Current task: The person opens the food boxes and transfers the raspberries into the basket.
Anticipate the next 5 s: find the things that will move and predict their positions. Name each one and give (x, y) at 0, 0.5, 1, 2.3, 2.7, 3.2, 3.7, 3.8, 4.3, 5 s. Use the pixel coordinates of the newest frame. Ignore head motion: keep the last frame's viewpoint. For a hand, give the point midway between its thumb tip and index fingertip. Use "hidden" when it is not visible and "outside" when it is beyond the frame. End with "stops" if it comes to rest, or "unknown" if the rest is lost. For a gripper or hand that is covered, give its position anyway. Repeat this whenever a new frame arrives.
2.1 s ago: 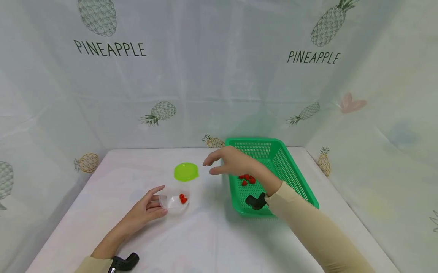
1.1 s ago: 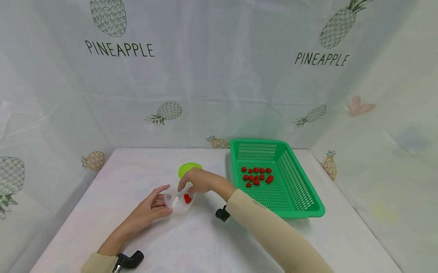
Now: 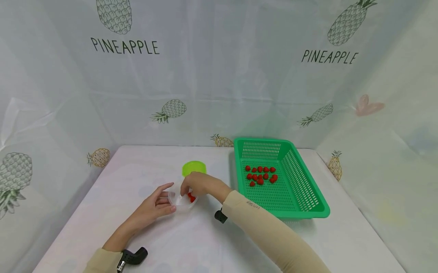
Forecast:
red raspberry: (190, 195) (191, 195) (191, 197) (228, 166) (248, 167) (259, 172) (264, 180) (265, 181) (266, 183) (266, 184)
right hand: (187, 198) (187, 196) (188, 199) (227, 168) (250, 170) (262, 174) (269, 180) (268, 181) (269, 185) (263, 175)

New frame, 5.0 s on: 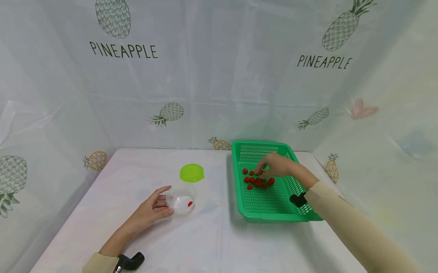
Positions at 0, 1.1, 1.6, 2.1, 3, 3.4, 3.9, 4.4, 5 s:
red raspberry: (190, 203) (190, 203) (190, 203) (190, 203) (188, 204) (188, 197) (200, 180) (239, 169) (263, 179)
right hand: (260, 178) (187, 190) (186, 200) (186, 204) (188, 207) (186, 198) (199, 183) (240, 171) (267, 179)

